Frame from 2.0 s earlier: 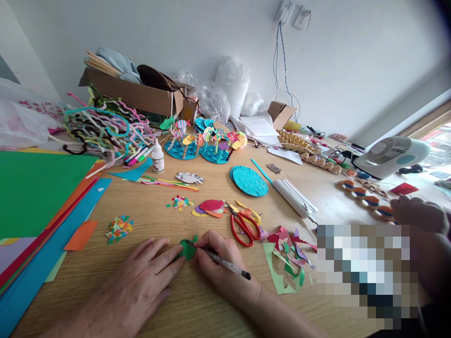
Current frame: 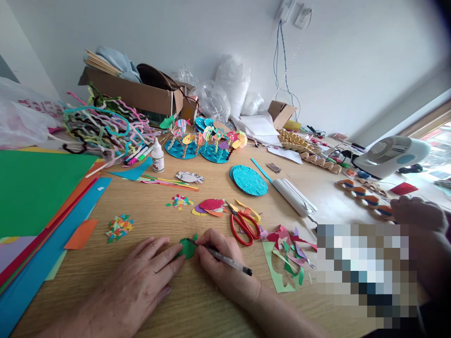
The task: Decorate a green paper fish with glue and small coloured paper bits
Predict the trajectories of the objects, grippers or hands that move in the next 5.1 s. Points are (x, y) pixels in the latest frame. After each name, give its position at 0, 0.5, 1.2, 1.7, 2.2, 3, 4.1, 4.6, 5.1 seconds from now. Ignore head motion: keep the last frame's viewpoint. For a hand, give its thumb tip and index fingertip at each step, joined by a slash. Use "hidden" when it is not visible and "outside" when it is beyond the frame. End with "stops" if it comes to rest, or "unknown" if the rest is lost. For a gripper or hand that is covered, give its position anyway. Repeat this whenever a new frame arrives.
right hand: (200, 249)/(197, 251) (200, 249)/(196, 251) (202, 251)/(196, 251) (202, 250)/(196, 251) (202, 250)/(197, 251) (211, 250)/(205, 249) (207, 264)/(205, 267) (206, 265)/(205, 268) (209, 263)/(206, 265)

